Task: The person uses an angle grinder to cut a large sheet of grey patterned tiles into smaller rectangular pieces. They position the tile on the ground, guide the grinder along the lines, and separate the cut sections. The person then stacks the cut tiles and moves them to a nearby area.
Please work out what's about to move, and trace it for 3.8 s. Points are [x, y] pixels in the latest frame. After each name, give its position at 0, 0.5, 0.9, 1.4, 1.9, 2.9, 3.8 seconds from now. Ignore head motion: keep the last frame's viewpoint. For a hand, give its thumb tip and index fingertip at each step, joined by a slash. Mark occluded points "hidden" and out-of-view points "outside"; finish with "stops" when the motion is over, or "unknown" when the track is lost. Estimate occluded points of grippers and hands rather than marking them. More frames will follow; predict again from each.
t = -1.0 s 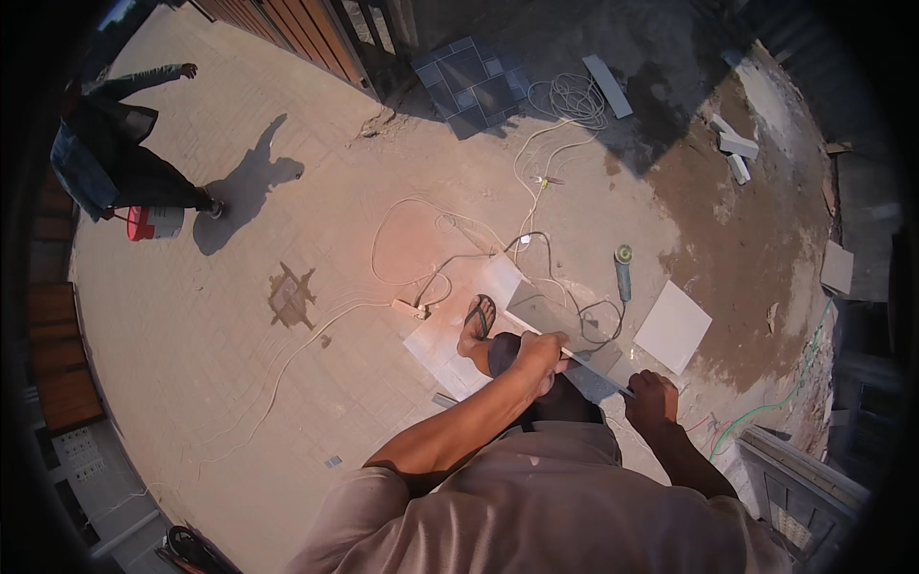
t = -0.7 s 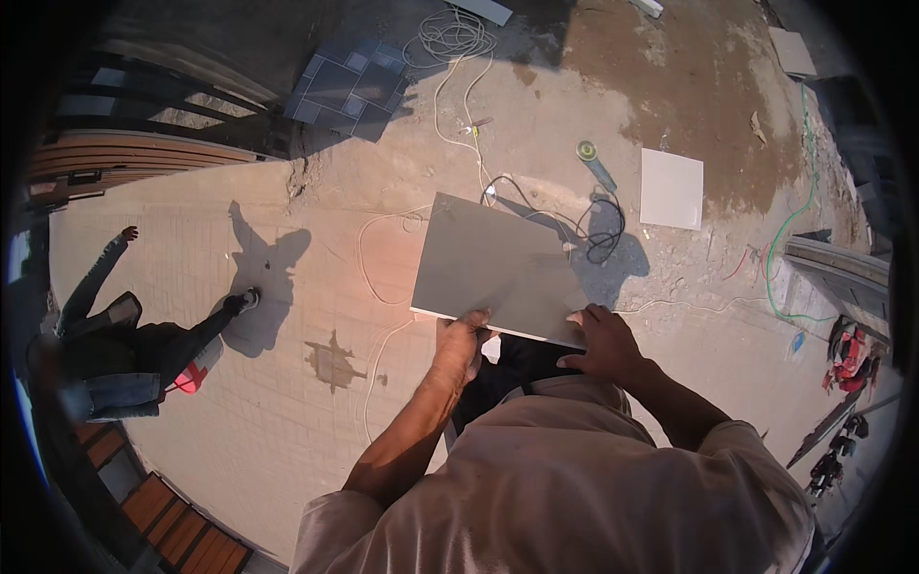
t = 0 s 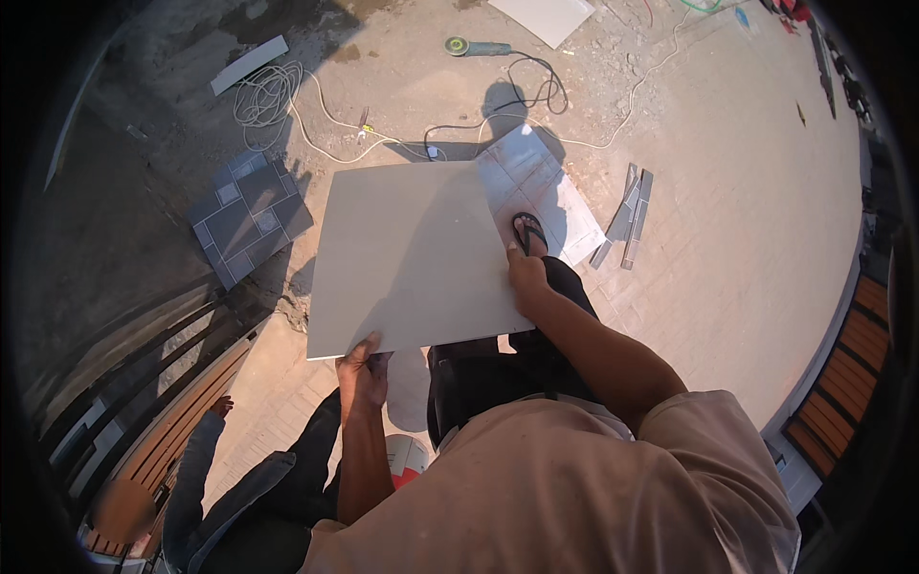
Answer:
large plain grey-beige tile: [414, 255] [492, 284] [552, 222] [549, 221] [549, 225] [523, 230] [523, 230]
left hand: [374, 337]/[366, 321] [439, 335]/[439, 313] [487, 256]/[490, 246] [462, 241]/[459, 240] [448, 223]/[452, 231] [417, 444]/[419, 447] [292, 365]/[297, 362]
right hand: [511, 245]/[509, 263] [558, 328]/[544, 345] [577, 286]/[560, 297] [538, 276]/[532, 281] [548, 306]/[548, 304] [646, 307]/[643, 311] [497, 346]/[497, 339]

